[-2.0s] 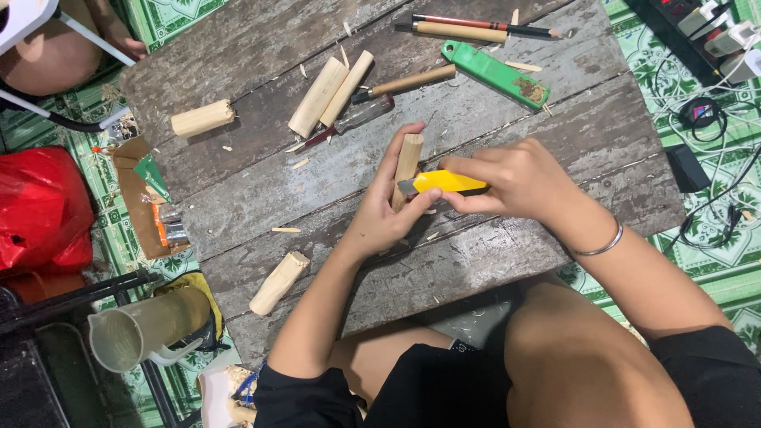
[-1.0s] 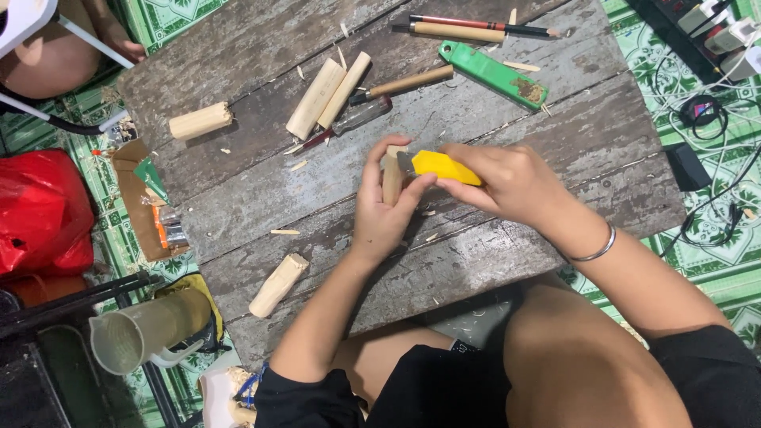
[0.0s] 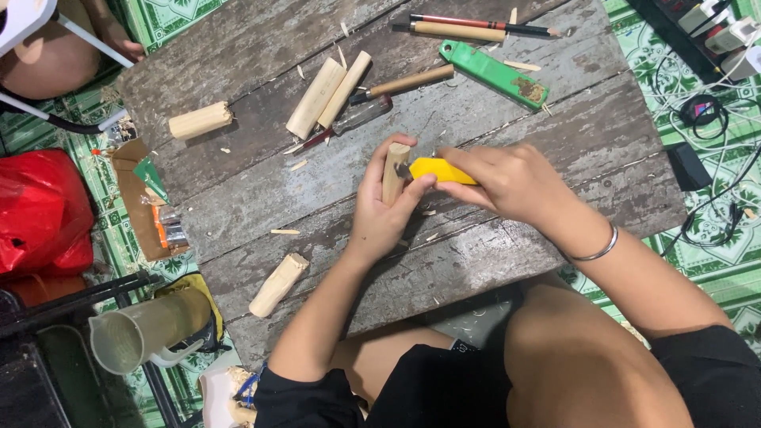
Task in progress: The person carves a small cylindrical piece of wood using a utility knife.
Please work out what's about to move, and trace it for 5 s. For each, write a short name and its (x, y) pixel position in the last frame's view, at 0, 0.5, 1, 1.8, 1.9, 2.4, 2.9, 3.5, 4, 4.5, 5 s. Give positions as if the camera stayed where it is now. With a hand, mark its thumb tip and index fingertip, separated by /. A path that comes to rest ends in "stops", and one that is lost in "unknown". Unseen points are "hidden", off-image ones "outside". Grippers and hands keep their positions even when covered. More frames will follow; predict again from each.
yellow utility knife: (440, 171) (446, 173) (456, 147) (442, 187) (441, 182) (443, 186) (442, 175) (441, 173) (444, 179) (445, 173) (449, 172)
left hand: (426, 180)/(409, 143) (433, 182)/(420, 139) (370, 154)/(385, 135) (441, 189)/(404, 112) (442, 189)/(411, 121) (437, 185)/(399, 107) (429, 174)/(389, 113) (421, 178)/(391, 131) (428, 185)/(394, 125) (430, 180)/(394, 129) (430, 183)/(400, 131)
right hand: (446, 180)/(441, 154) (449, 185)/(446, 160) (458, 164)/(461, 132) (447, 198)/(439, 175) (447, 192)/(441, 169) (446, 199)/(443, 173) (446, 185)/(440, 162) (445, 185)/(442, 160) (447, 191)/(444, 165) (445, 185)/(444, 159) (450, 182)/(450, 156)

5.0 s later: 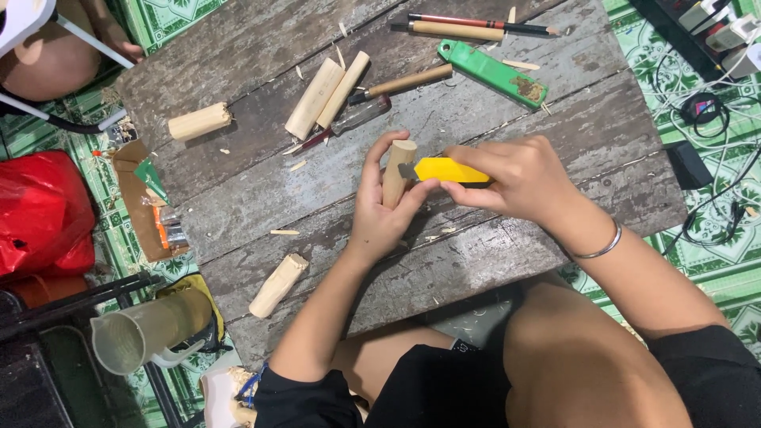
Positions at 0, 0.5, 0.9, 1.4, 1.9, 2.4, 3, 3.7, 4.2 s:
yellow utility knife: (447, 171) (448, 175) (447, 173) (443, 170) (443, 167) (446, 168) (441, 186) (442, 172) (445, 173)
left hand: (428, 182)/(397, 130) (430, 186)/(398, 134) (427, 184)/(396, 138) (425, 182)/(392, 138) (429, 177)/(393, 138) (366, 160)/(388, 125) (430, 188)/(409, 125) (426, 178)/(405, 133) (417, 181)/(399, 131)
right hand: (448, 182)/(449, 155) (448, 185)/(448, 158) (447, 183)/(446, 157) (445, 181)/(443, 158) (446, 178)/(441, 153) (445, 183)/(447, 155) (444, 197)/(439, 174) (441, 184)/(438, 159) (444, 184)/(443, 159)

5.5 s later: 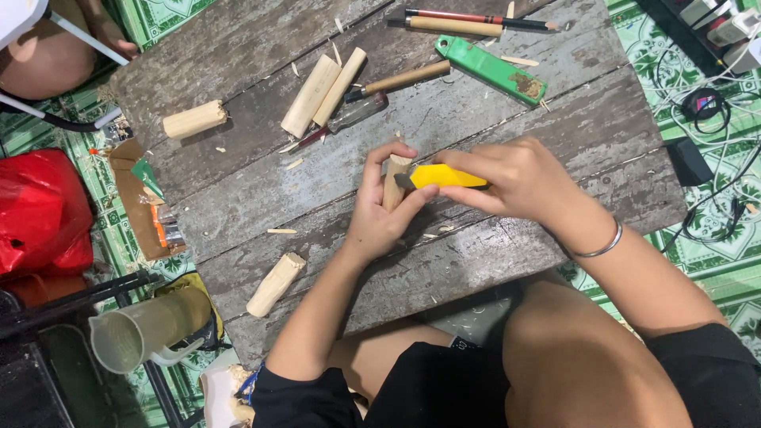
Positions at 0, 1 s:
left hand: (422, 188)/(403, 150) (413, 190)/(407, 132)

